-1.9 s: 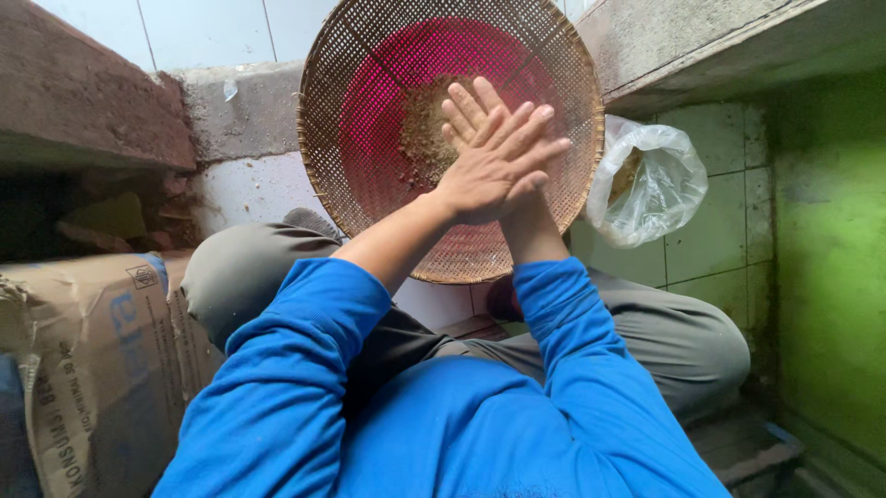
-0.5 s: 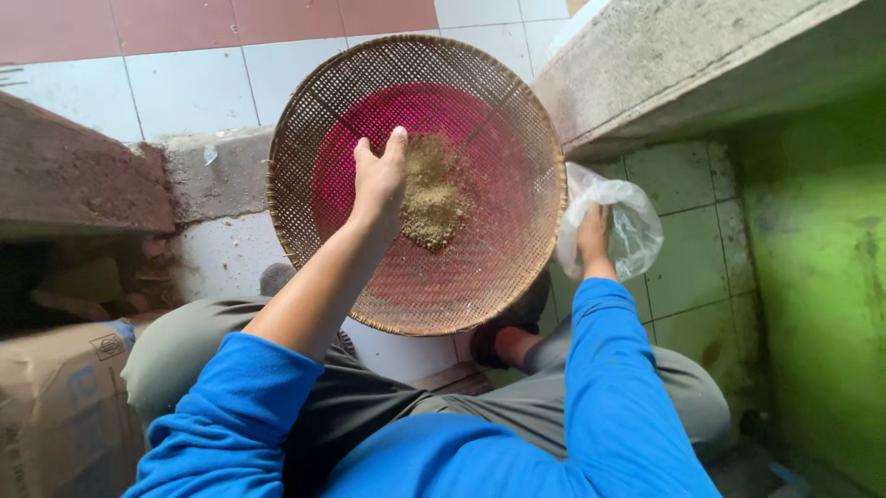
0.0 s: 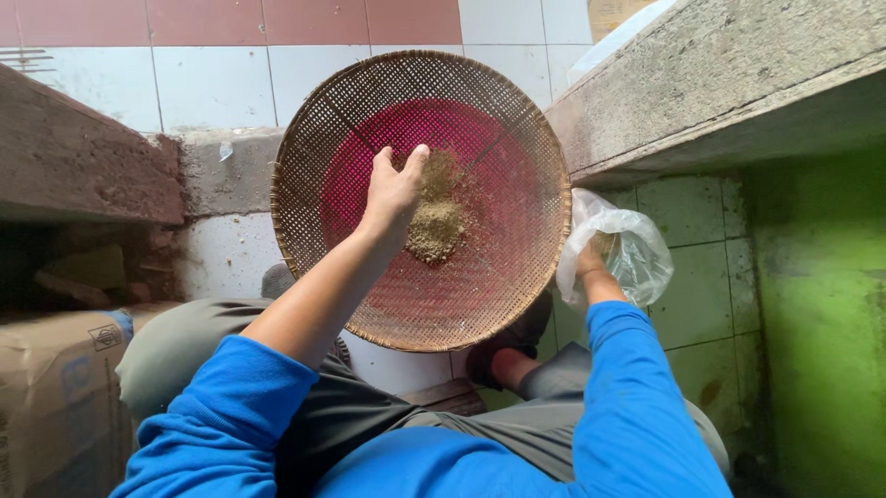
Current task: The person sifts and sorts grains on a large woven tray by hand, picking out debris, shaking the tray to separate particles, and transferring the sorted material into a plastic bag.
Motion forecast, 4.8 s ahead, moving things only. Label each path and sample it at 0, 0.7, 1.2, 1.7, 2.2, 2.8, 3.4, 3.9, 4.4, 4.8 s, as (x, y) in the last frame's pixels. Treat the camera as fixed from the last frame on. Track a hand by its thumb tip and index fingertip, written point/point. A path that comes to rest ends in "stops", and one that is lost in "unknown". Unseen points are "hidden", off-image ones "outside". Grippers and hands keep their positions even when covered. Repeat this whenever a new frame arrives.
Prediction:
heap of tan ground grain: (436, 213) (436, 213) (436, 213) (436, 213) (436, 213) (418, 218) (415, 208) (406, 201) (405, 210) (413, 208)
left hand: (424, 146)/(385, 145) (423, 144)/(392, 143) (415, 137)/(394, 141) (398, 126)/(391, 132) (384, 128)/(386, 136) (372, 128)/(381, 133) (341, 108)/(357, 111) (305, 79)/(322, 81) (352, 99)/(366, 103) (346, 101)/(356, 98)
right hand: (559, 238)/(558, 231) (558, 259)/(564, 255) (560, 243)/(549, 239) (622, 222)/(612, 226) (652, 224)/(639, 226) (476, 162)/(468, 166) (425, 176)/(425, 167) (390, 145)/(389, 141) (433, 156)/(424, 148) (415, 198)/(413, 166)

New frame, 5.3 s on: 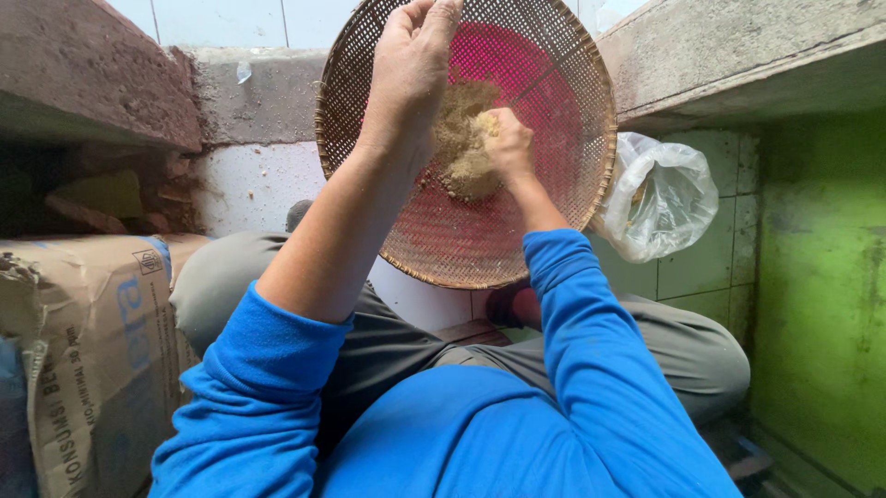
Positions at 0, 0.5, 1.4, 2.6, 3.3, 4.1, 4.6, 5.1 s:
left hand: (448, 3)/(453, 3) outside/(456, 3) outside/(454, 1) (450, 6)/(445, 5) (454, 1)/(457, 6) (459, 7)/(465, 23) (468, 11)/(473, 21) (464, 12)/(471, 22)
right hand: (485, 128)/(489, 115) (455, 172)/(473, 139) (489, 120)/(491, 120) (470, 97)/(469, 80) (503, 114)/(498, 96) (485, 149)/(478, 129) (502, 91)/(505, 85) (500, 109)/(497, 103)

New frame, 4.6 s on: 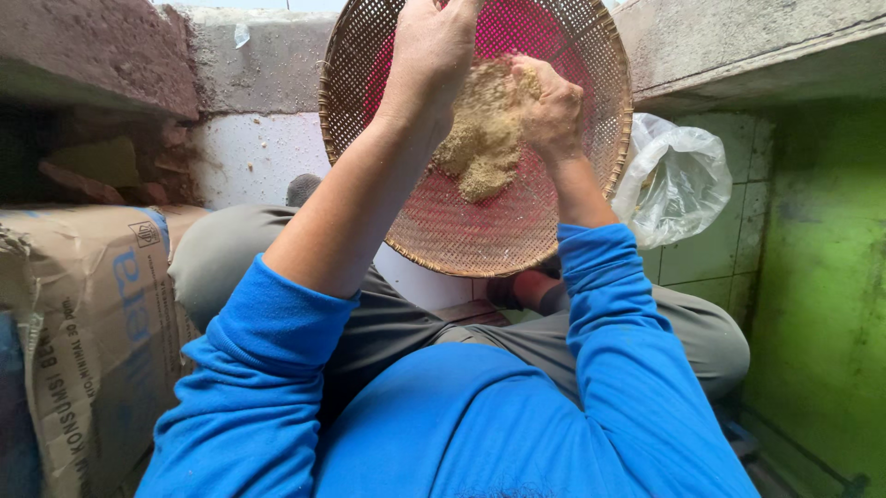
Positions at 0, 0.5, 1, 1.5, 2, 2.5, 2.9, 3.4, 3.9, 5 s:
heap of tan ground grain: (485, 131) (479, 135) (470, 132) (473, 142) (490, 141) (475, 118) (498, 126) (478, 114) (467, 128) (473, 116)
left hand: outside outside outside outside/(488, 4) (492, 12)/(505, 21) (482, 139)/(466, 123) (504, 68)/(510, 59) (473, 103)/(460, 69) (483, 74)/(479, 66) (450, 55)/(445, 53)
right hand: (515, 67)/(518, 61) (511, 88)/(508, 81) (470, 106)/(492, 83) (496, 105)/(501, 101) (560, 56)/(553, 36) (479, 152)/(481, 133) (542, 79)/(534, 48) (443, 177)/(503, 128) (486, 88)/(488, 78) (506, 84)/(512, 71)

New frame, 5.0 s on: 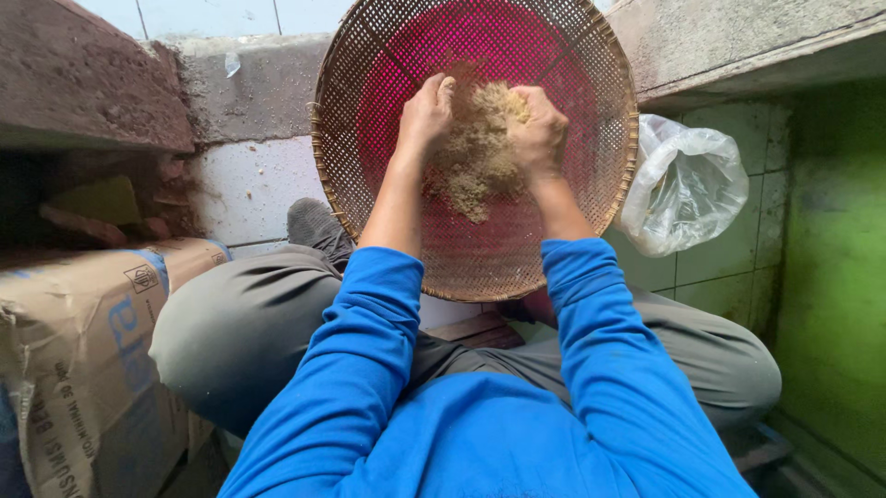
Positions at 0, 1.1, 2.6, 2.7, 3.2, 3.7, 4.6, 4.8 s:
heap of tan ground grain: (476, 142) (477, 140) (465, 156) (472, 155) (481, 143) (470, 142) (477, 131) (472, 143)
right hand: (508, 108)/(513, 95) (459, 153)/(509, 115) (478, 148)/(473, 128) (497, 137)/(494, 121) (463, 201)/(517, 150) (497, 124)/(490, 102) (460, 171)/(475, 133) (477, 186)/(480, 150)

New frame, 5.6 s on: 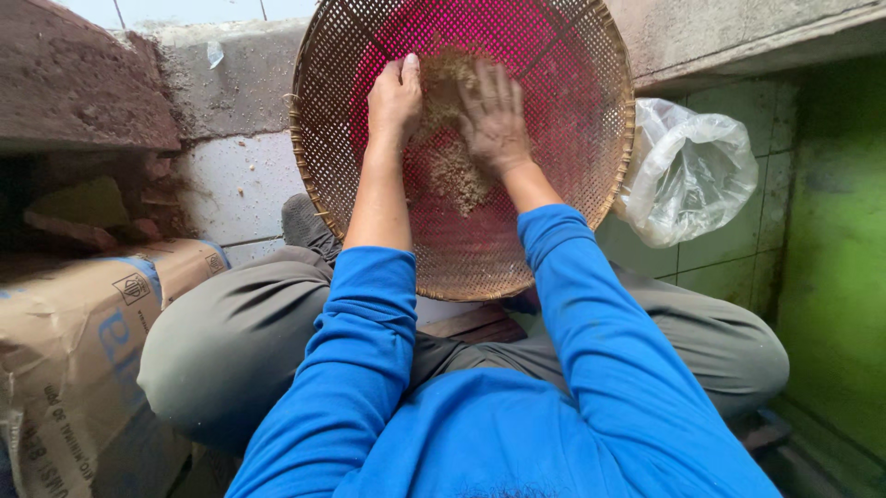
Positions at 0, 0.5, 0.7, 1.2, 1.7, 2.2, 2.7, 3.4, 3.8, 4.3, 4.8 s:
heap of tan ground grain: (455, 136) (451, 127) (452, 122) (450, 118) (453, 115) (451, 112) (468, 108) (481, 140) (460, 126) (468, 132) (461, 131)
left hand: (412, 56)/(408, 64) (413, 47)/(404, 56) (409, 45)/(407, 62) (410, 40)/(409, 55) (422, 43)/(420, 70) (421, 46)/(417, 81) (410, 45)/(403, 63) (430, 63)/(426, 62) (432, 67)/(425, 62) (431, 60)/(426, 54) (427, 53)/(424, 47)
right hand: (458, 118)/(460, 75) (453, 154)/(449, 113) (432, 101)/(451, 53) (430, 113)/(450, 66) (441, 120)/(467, 70) (467, 116)/(490, 74) (444, 148)/(438, 132) (527, 134)/(540, 98) (473, 142)/(481, 116) (502, 124)/(516, 118) (495, 142)/(523, 114)

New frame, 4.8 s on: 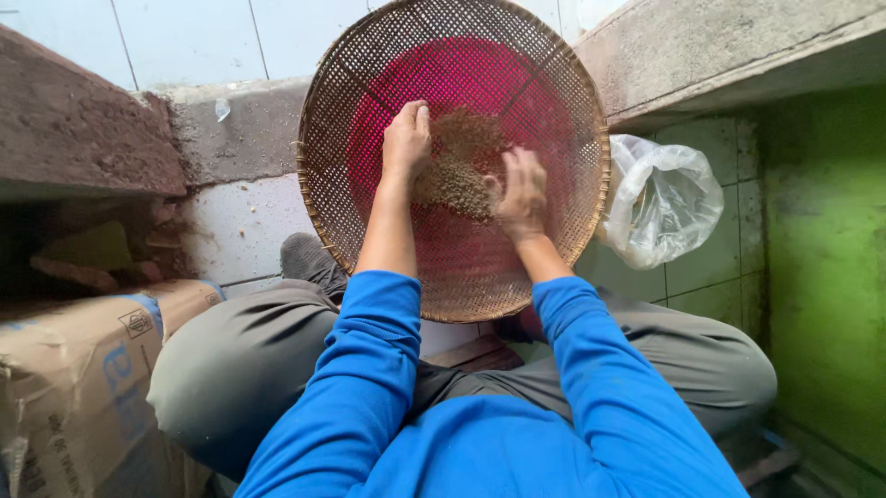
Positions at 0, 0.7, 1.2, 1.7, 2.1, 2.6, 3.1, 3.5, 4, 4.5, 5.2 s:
clear plastic bag of ground grain: (660, 199) (660, 199) (660, 199) (660, 199) (660, 199) (660, 199) (660, 199) (660, 199) (652, 204) (636, 200) (667, 191)
heap of tan ground grain: (455, 166) (442, 155) (461, 171) (446, 161) (466, 159) (465, 174) (473, 163) stops
left hand: (423, 100)/(420, 96) (391, 101)/(389, 100) (388, 101)/(387, 102) (390, 100)/(388, 101) (394, 101)/(392, 100) (404, 101)/(408, 107) (418, 90)/(449, 99) (401, 94)/(426, 115) (434, 89)/(427, 92) (642, 212)/(586, 202) (629, 173)/(609, 187)
right hand: (487, 175)/(511, 150) (427, 180)/(427, 168) (531, 101)/(527, 106) (445, 199)/(496, 160) (404, 170)/(411, 129) (517, 123)/(517, 127) (460, 155)/(451, 120) (480, 149)/(474, 132) (626, 189)/(634, 181) (632, 196)/(637, 180) (718, 213)/(714, 222)

